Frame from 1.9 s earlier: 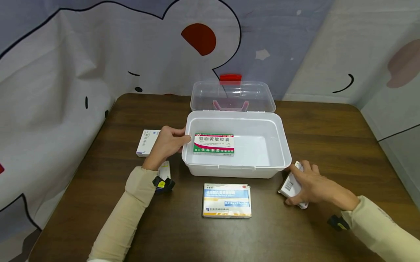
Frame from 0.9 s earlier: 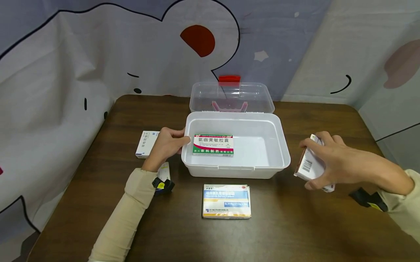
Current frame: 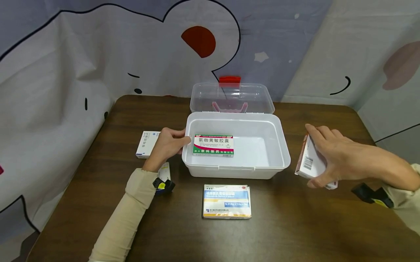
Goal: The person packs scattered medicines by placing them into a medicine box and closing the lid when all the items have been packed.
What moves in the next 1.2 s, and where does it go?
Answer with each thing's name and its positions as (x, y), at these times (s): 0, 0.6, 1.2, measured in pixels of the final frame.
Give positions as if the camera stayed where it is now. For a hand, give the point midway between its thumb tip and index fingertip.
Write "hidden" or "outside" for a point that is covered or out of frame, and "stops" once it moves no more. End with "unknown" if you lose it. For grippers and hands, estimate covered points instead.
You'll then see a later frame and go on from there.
white medicine carton with barcode: (317, 162) (305, 149) (282, 135)
right hand: (304, 153) (291, 146) (266, 137)

